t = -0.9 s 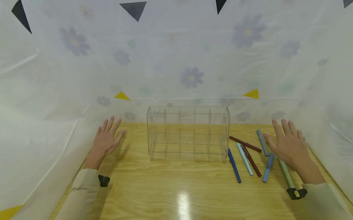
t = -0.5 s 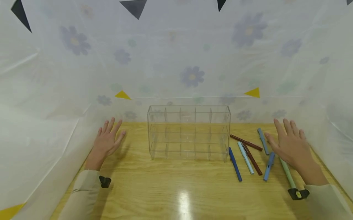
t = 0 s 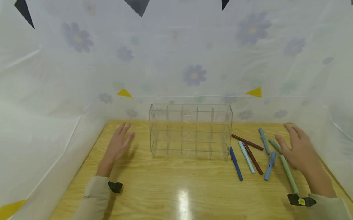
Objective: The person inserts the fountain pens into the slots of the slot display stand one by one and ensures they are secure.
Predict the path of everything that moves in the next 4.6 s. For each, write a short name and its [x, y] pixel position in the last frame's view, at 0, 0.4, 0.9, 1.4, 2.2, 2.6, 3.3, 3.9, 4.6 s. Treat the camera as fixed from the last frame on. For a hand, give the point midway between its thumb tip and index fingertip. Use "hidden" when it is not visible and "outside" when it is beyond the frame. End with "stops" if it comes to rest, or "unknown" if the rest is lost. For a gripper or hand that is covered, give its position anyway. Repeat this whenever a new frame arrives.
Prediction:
sage green fountain pen: [278, 149] [278, 149] [278, 149] [279, 151] [283, 148] [286, 145] [285, 140] [274, 142] [263, 131]
left hand: [133, 128] [142, 134] [153, 140] [154, 142] stops
right hand: [283, 130] [289, 138] [285, 145] [282, 148] [285, 147] [287, 142] [286, 134] [279, 131] [274, 121]

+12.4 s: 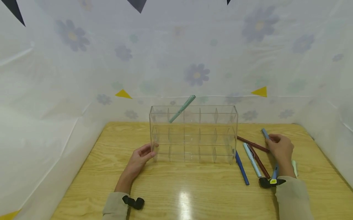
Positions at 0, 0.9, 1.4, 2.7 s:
steel blue fountain pen: [268, 140] [273, 134] [269, 130] [258, 111]
right hand: [270, 137] [274, 126] [275, 120] [270, 100]

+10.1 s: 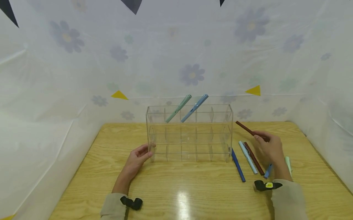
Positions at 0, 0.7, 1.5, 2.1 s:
dark red fountain pen: [252, 133] [264, 120] [264, 118] [245, 107]
right hand: [257, 134] [274, 120] [282, 110] [258, 93]

